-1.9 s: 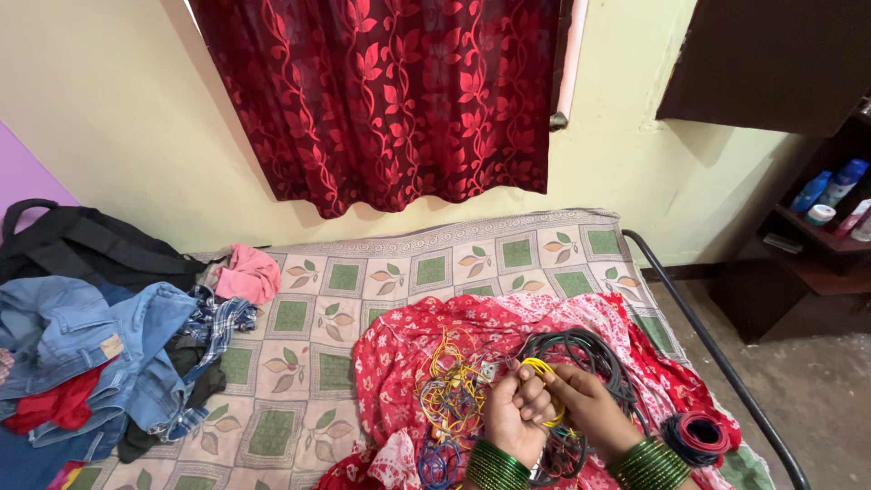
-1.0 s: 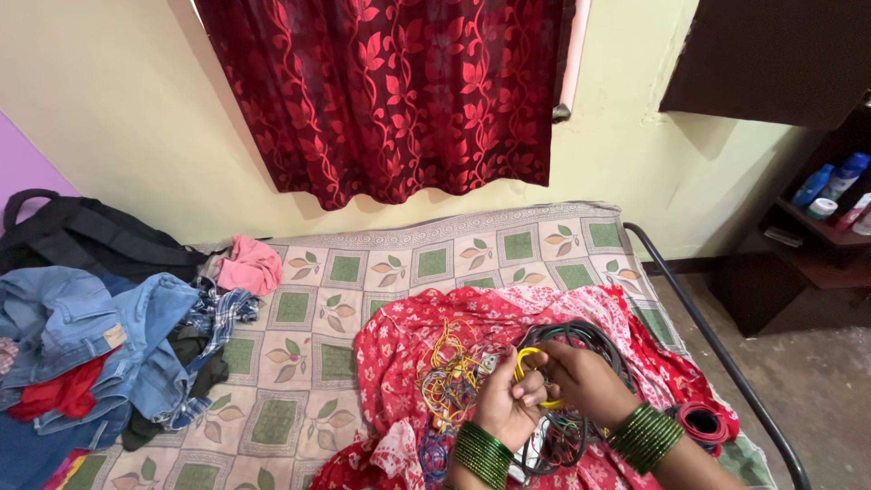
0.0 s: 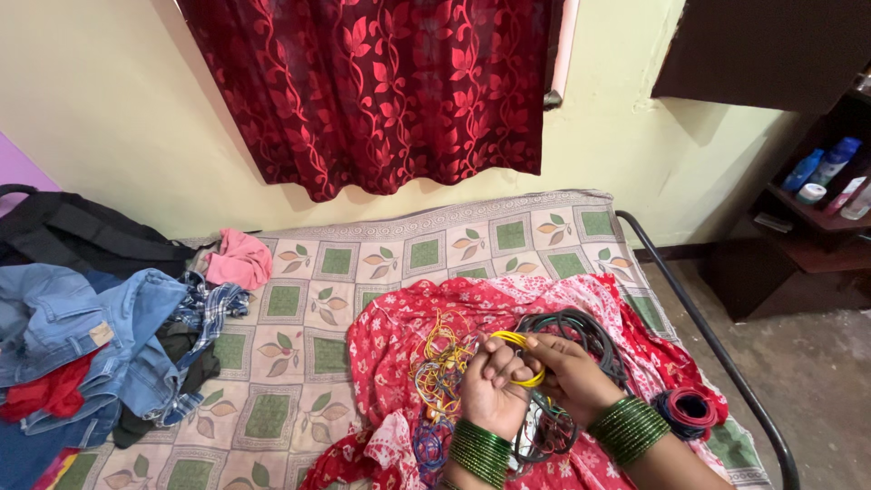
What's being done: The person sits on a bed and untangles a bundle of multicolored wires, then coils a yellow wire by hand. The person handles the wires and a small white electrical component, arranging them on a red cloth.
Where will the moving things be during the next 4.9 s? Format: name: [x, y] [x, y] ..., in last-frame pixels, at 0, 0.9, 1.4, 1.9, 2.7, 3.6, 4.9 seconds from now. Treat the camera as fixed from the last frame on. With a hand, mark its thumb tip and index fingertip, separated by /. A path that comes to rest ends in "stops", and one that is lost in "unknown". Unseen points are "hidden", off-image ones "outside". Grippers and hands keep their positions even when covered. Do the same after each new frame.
yellow wire: [523, 347] [544, 366] [542, 354] [536, 349] [521, 351] [509, 356] [504, 351]
left hand: [483, 337]/[489, 350] [506, 339]/[518, 353] [496, 332]/[523, 331] [495, 338]/[530, 330] [483, 340]/[514, 326] [469, 333]/[496, 318] [460, 332]/[484, 315]
right hand: [533, 340]/[532, 357] [554, 345]/[545, 350] [557, 345]/[536, 345] [553, 356]/[535, 347] [536, 368]/[525, 357] [536, 382]/[528, 373] [551, 385]/[548, 391]

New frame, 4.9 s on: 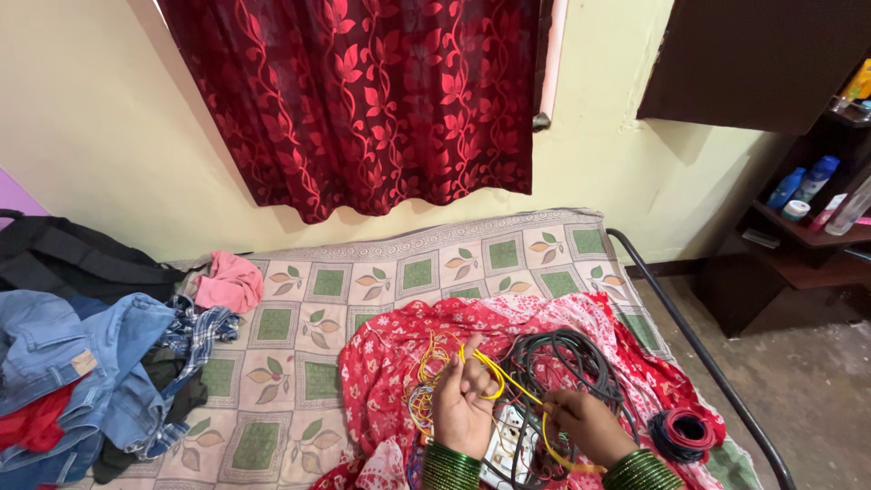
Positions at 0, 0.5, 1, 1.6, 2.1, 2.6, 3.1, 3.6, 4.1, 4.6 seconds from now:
yellow wire: [498, 376] [487, 377] [487, 377] [485, 377] [477, 372] [465, 368] [458, 369] [449, 366] [428, 368] [431, 369]
left hand: [454, 356]/[477, 339] [442, 362]/[463, 341] [441, 360]/[463, 341] [438, 359]/[461, 343] [430, 357]/[450, 338] [415, 358]/[435, 336] [410, 356]/[430, 336] [404, 356]/[422, 334] [374, 358]/[394, 335] [381, 358]/[400, 335]
right hand: [546, 409]/[544, 416] [552, 414]/[549, 420] [554, 417]/[550, 416] [565, 419]/[562, 420] [576, 418]/[575, 422] [582, 415]/[582, 420] [588, 419]/[589, 421] [598, 427]/[593, 424] [606, 423]/[598, 446] [578, 448]/[590, 461]

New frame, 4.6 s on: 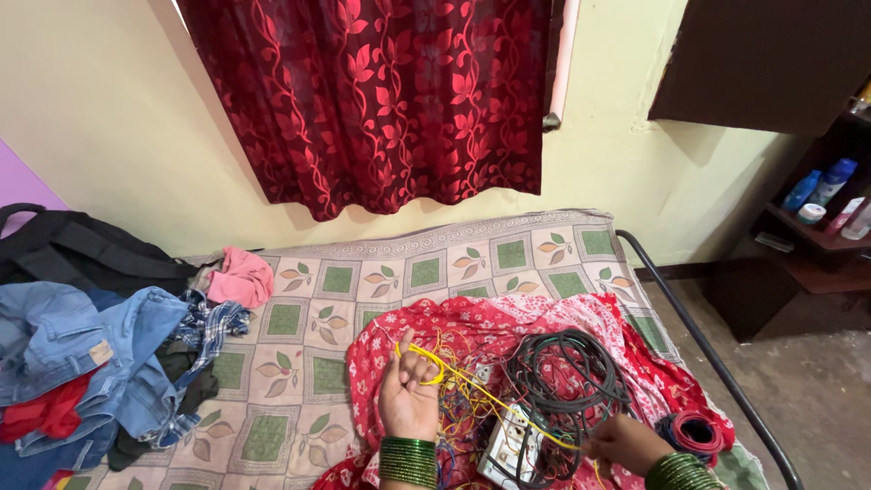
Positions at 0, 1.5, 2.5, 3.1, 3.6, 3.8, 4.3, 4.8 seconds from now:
yellow wire: [441, 365] [434, 363] [409, 363] [404, 365] stops
left hand: [391, 353]/[410, 331] [381, 354]/[401, 331] [356, 361]/[373, 337] [350, 364]/[366, 343] stops
right hand: [588, 447]/[600, 460] [650, 427]/[657, 428] [679, 407]/[679, 409] [718, 387]/[705, 394] [689, 406]/[682, 415] [707, 399]/[694, 406] [690, 418]/[679, 420] [682, 423]/[674, 430]

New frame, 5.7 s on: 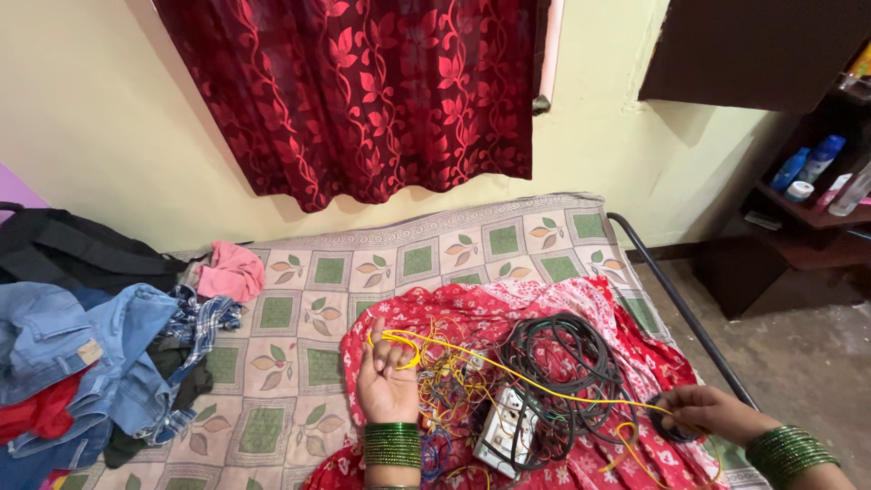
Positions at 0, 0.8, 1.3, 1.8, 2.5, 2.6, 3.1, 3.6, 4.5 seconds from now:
yellow wire: [415, 346] [440, 341] [445, 339] [434, 338] [436, 339] [442, 337] [464, 337] [452, 340] [439, 343]
left hand: [364, 343]/[380, 319] [390, 335]/[406, 312] [395, 333]/[414, 310] [383, 334]/[399, 311] [386, 333]/[401, 309] [393, 333]/[407, 308] [414, 329]/[433, 307] [399, 332]/[419, 309] [388, 337]/[403, 312]
right hand: [672, 413]/[658, 408] [677, 411]/[669, 406] [671, 419]/[657, 418] [682, 393]/[675, 398] [666, 413]/[648, 415] [662, 416]/[645, 423] [618, 413]/[612, 429] [623, 399]/[605, 399] [619, 423]/[607, 424]

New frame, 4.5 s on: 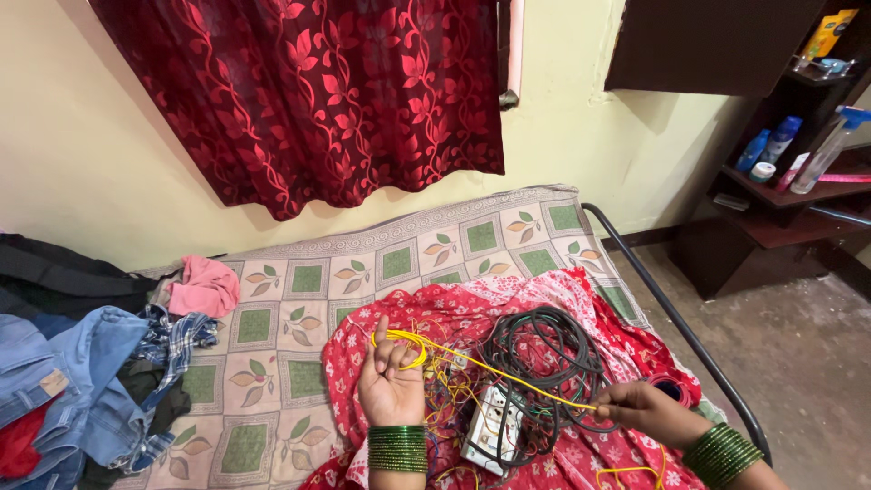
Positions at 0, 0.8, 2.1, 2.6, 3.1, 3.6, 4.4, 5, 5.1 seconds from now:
yellow wire: [422, 346] [434, 344] [547, 373] [524, 361] [440, 349] [422, 365] [416, 373] [413, 365] [413, 366]
left hand: [369, 343]/[383, 317] [379, 339]/[397, 316] [507, 351]/[543, 346] [476, 341]/[509, 328] [384, 338]/[403, 314] [372, 347]/[381, 329] [388, 349]/[384, 334] [367, 349]/[379, 338] [368, 350]/[378, 339]
right hand: [603, 412]/[592, 414] [602, 418]/[593, 421] [570, 384]/[558, 365] [560, 397]/[547, 382] [556, 418]/[543, 400] [556, 432]/[531, 415] [559, 442]/[526, 423] [560, 446]/[536, 436] [559, 446]/[535, 436]

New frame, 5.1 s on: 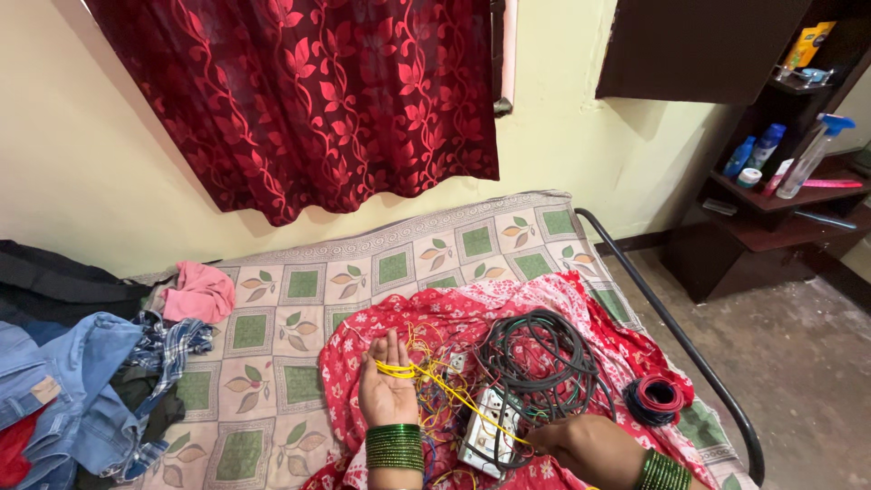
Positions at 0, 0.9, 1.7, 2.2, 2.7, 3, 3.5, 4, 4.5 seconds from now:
yellow wire: [410, 370] [412, 379] [440, 367] [485, 377] [523, 394] [542, 402] [551, 404] [562, 414] [565, 416]
left hand: [364, 355]/[375, 343] [371, 359]/[384, 347] [454, 366]/[459, 366] [500, 384]/[498, 368] [531, 404]/[540, 391] [544, 414]/[561, 408] [547, 406]/[571, 409] [558, 408]/[584, 417] [562, 412]/[587, 422]
right hand: [556, 448]/[532, 439] [549, 458]/[525, 447] [553, 449]/[524, 434] [574, 412]/[554, 395] [589, 389]/[570, 369] [593, 376]/[577, 357] [599, 372]/[589, 353] [598, 373]/[591, 357] [596, 376]/[590, 362]

